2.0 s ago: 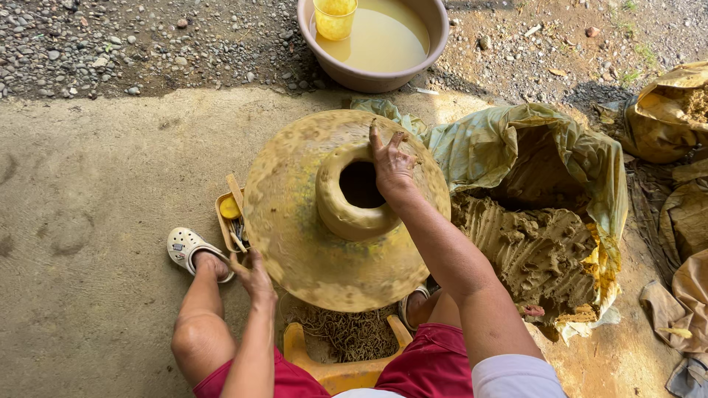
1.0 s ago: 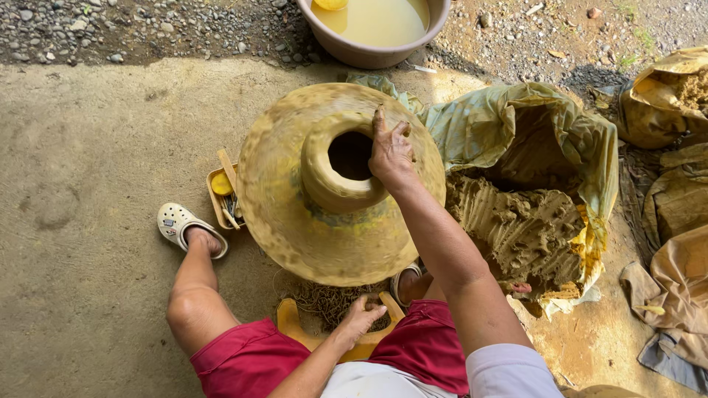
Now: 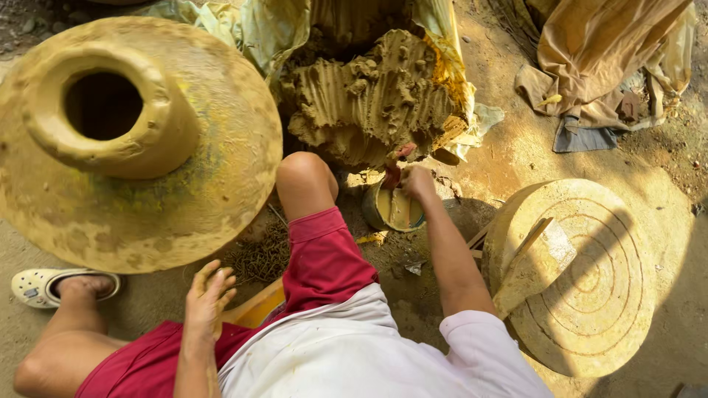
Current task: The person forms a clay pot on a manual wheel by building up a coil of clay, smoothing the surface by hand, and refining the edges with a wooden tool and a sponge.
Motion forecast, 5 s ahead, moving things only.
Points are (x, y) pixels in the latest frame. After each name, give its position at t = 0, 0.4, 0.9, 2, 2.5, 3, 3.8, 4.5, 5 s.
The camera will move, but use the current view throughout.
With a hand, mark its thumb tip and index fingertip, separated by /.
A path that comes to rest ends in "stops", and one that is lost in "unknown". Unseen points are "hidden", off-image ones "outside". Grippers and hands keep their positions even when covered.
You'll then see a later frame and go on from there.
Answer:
round pottery wheel: (133, 149) (150, 158) (141, 161) (143, 152) (144, 156) (139, 158) (136, 153) (137, 157) (130, 155)
left hand: (220, 274)/(218, 263) (206, 277)/(205, 268) (206, 278)/(202, 268) (200, 284)/(197, 272) (208, 282)/(205, 270) (207, 277)/(204, 266) (203, 281)/(199, 267) (210, 282)/(205, 269) (209, 283)/(204, 269)
right hand: (399, 184)/(404, 180) (381, 216)/(384, 215) (372, 248)/(387, 225) (385, 192)/(382, 207) (381, 219)/(392, 201) (381, 177)/(399, 171) (381, 215)/(370, 201) (389, 193)/(390, 201) (379, 195)/(378, 195)

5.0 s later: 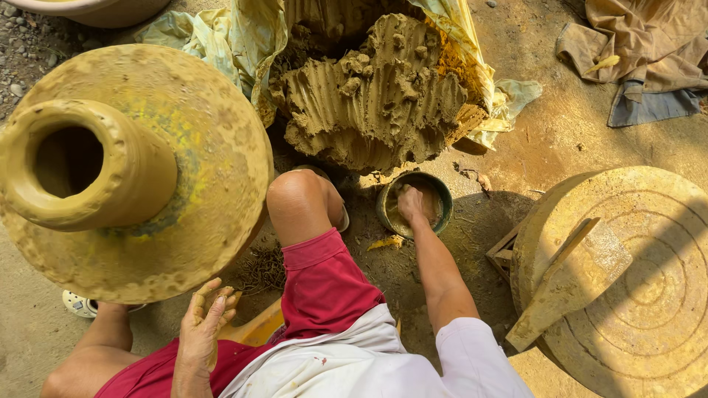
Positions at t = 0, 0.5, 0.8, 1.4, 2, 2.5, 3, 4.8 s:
round pottery wheel: (135, 177) (143, 179) (147, 181) (128, 196) (128, 196) (128, 196) (128, 196) (178, 177)
red wet cloth: hidden hidden hidden (429, 196) (449, 194) (446, 191) (455, 190) (74, 28)
left hand: (221, 297)/(218, 282) (221, 302)/(218, 287) (223, 299)/(224, 274) (404, 259)/(403, 237) (458, 202)/(464, 184) (468, 176)/(471, 161) (463, 202)/(464, 191) (213, 263)/(201, 277)
right hand: (402, 193)/(401, 193) (395, 199)/(398, 206) (402, 188)/(402, 195) (420, 205)/(424, 192) (415, 230)/(418, 216) (416, 218)/(413, 205) (414, 226)/(418, 210) outside

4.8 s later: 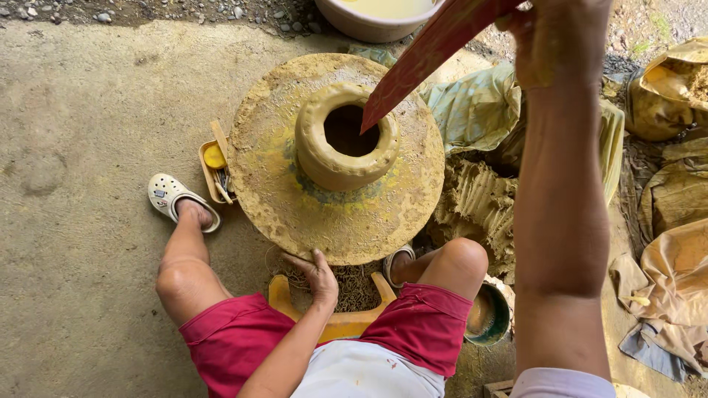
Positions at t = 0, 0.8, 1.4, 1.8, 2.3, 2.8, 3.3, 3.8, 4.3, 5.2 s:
red wet cloth: (426, 55) (389, 86) (389, 82) (390, 81) (391, 82) (390, 80) (383, 86) (396, 85) (397, 84) (387, 82)
left hand: (299, 243)/(271, 244) (252, 183)/(218, 188) (275, 216)/(245, 228) (271, 215)/(237, 223) (283, 224)/(244, 234) (261, 210)/(233, 232) (386, 307)/(373, 279) (380, 310)/(372, 281) (381, 309)/(372, 284) (297, 227)/(263, 226)
right hand: outside (378, 123)/(382, 108) (379, 119)/(384, 106) (381, 117)/(388, 104) (383, 120)/(390, 102) (383, 115)/(387, 100) (379, 124)/(385, 103) (390, 117)/(393, 103) (389, 117)/(394, 105) (379, 117)/(386, 104)

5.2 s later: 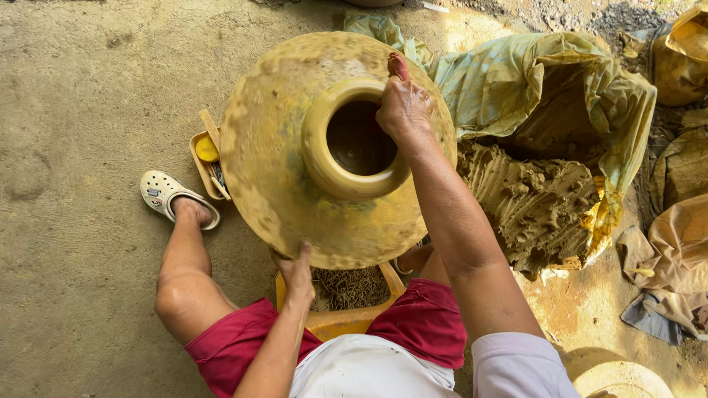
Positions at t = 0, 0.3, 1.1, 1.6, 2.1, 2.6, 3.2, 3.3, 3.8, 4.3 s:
red wet cloth: (398, 70) (402, 69) (407, 75) (408, 82) (412, 77) (403, 89) (411, 81) (410, 81) (404, 87) (407, 90)
left hand: (300, 235)/(262, 229) (252, 198)/(231, 198) (309, 242)/(268, 233) (264, 214)/(233, 215) (244, 179)/(209, 172) (382, 294)/(377, 283) (310, 214)/(301, 200) (247, 154)/(228, 145) (381, 301)/(377, 285) (273, 177)/(265, 161)
right hand: (388, 112)/(396, 96) (393, 110)/(400, 92) (395, 111)/(400, 99) (393, 118)/(399, 106) (397, 112)/(405, 102) stops

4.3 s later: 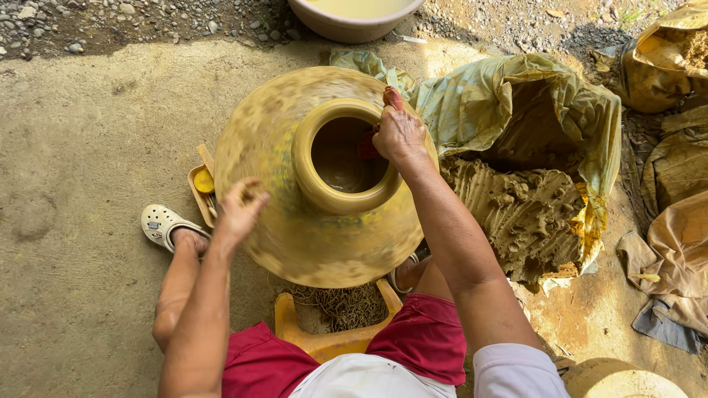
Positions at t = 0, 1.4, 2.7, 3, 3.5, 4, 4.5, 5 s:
left hand: (266, 199)/(259, 185) (221, 203)/(192, 212) (378, 317)/(376, 305) (364, 310)/(360, 296) (235, 210)/(208, 218) (365, 314)/(362, 311) (227, 196)/(220, 201) (380, 325)/(376, 308)
right hand: (379, 132)/(390, 125) (380, 124)/(389, 117) (378, 121)/(388, 115) (378, 122)/(387, 120) (384, 119)/(391, 115) (381, 119)/(390, 116) (386, 121)/(393, 117) (390, 122)/(393, 117)

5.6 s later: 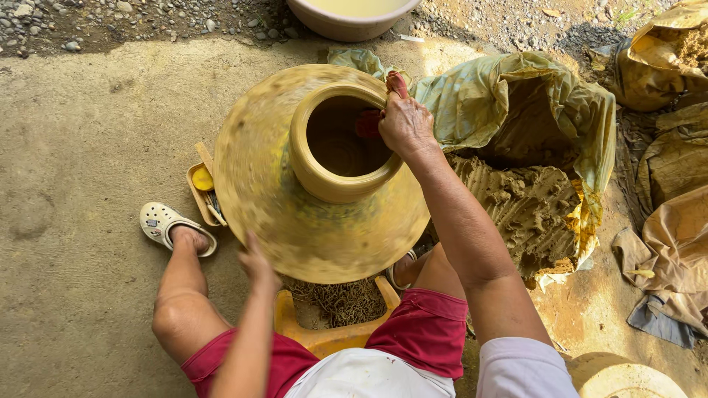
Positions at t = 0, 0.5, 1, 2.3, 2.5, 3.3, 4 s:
left hand: (248, 233)/(250, 237) (376, 308)/(373, 297) (239, 209)/(220, 217) (383, 313)/(384, 303) (377, 310)/(377, 297) (380, 308)/(375, 294) (287, 244)/(281, 240)
right hand: (390, 114)/(394, 107) (386, 112)/(393, 108) (391, 115)/(395, 107) (394, 115)/(398, 108) (393, 116)/(398, 107) (396, 111)/(400, 106) (398, 105)/(406, 99)

